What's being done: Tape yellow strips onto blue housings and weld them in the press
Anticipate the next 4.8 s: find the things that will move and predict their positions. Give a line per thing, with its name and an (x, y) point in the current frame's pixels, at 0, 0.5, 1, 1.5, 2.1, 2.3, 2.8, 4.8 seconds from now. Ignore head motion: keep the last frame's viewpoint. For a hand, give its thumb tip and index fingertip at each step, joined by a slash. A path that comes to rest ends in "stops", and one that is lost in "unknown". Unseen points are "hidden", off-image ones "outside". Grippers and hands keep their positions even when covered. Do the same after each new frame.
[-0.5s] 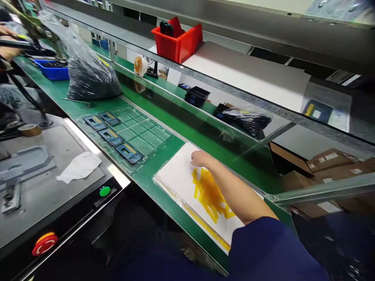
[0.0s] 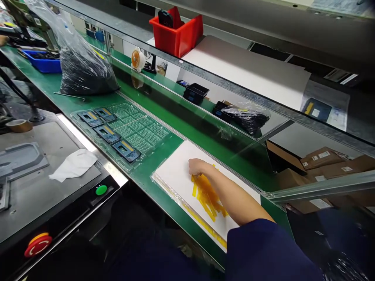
blue plastic housing: hidden outside outside (62, 278) (55, 273) (52, 269) (31, 168) (2, 160)
yellow strip: hidden (143, 183) (24, 279) outside outside outside outside outside
right hand: (194, 176)/(193, 173) (144, 172)/(145, 169) (68, 241)/(62, 243) outside outside/(52, 260) (80, 280)/(60, 248) (50, 174)/(27, 156) (7, 162)/(9, 156)

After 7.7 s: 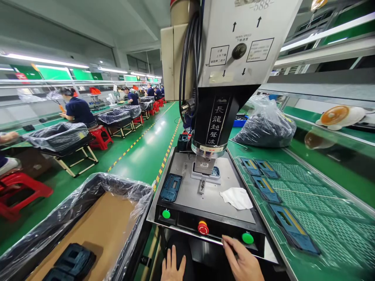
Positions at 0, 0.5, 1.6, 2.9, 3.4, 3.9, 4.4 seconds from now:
blue plastic housing: (212, 172) (212, 172) (203, 169) outside (204, 275) outside outside
yellow strip: hidden (203, 172) (200, 170) outside (203, 271) (202, 267) (211, 272)
left hand: (183, 271)/(183, 255) (182, 271)/(184, 256) (185, 268)/(184, 257) (197, 267)/(194, 268) outside/(183, 240) (204, 269)/(188, 239) (197, 253)/(195, 247)
right hand: (225, 244)/(222, 238) (217, 187)/(218, 181) (206, 173)/(207, 175) unknown

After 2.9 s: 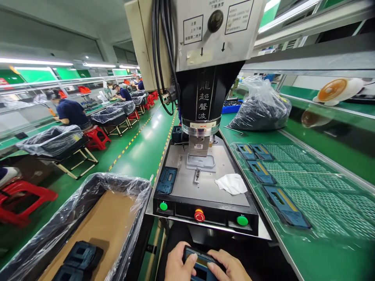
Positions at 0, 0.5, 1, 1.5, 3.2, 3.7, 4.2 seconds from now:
blue plastic housing: (200, 265) (200, 260) (206, 266) (209, 271) (296, 176) (290, 174) (292, 175)
yellow strip: (201, 268) (199, 256) (197, 252) (205, 257) (303, 175) (296, 173) hidden
left hand: (194, 252)/(192, 253) (202, 266)/(181, 229) (201, 253)/(185, 228) (193, 240)/(192, 235) unknown

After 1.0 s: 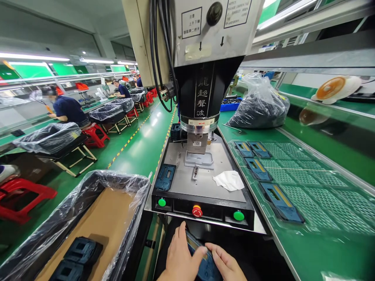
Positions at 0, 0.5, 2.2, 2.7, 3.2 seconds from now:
blue plastic housing: (203, 259) (206, 263) (294, 172) (287, 171) (289, 171)
yellow strip: (195, 246) (202, 250) (299, 171) (293, 170) hidden
left hand: (198, 247)/(183, 223) (190, 234)/(190, 230) unknown
right hand: (212, 249)/(203, 245) (218, 242)/(210, 241) (284, 179)/(302, 177) (278, 177)/(293, 178) (283, 177)/(292, 178)

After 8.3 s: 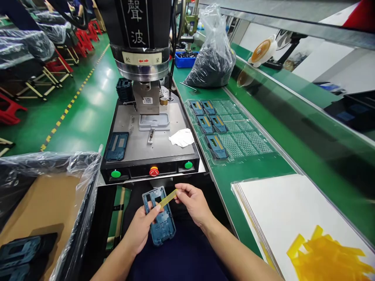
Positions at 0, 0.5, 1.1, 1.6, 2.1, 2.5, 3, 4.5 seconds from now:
blue plastic housing: (159, 216) (156, 212) (152, 205) (161, 216) (158, 210) (160, 211) (162, 209) (158, 200)
yellow strip: (168, 199) (165, 200) (165, 204) (168, 221) (170, 205) (162, 205) (156, 204) (153, 202)
left hand: (160, 204)/(162, 206) (156, 200)/(158, 202) (154, 198)/(153, 194) (164, 206)/(162, 203) (154, 198)/(157, 197) (147, 195)/(160, 194) (148, 196)/(160, 195) (151, 198)/(154, 188)
right hand: (176, 191)/(175, 187) (174, 197)/(174, 197) (173, 208)/(168, 203) (170, 230)/(170, 209) (179, 210)/(172, 206) (169, 210)/(163, 207) (164, 225)/(155, 215) (170, 220)/(167, 191)

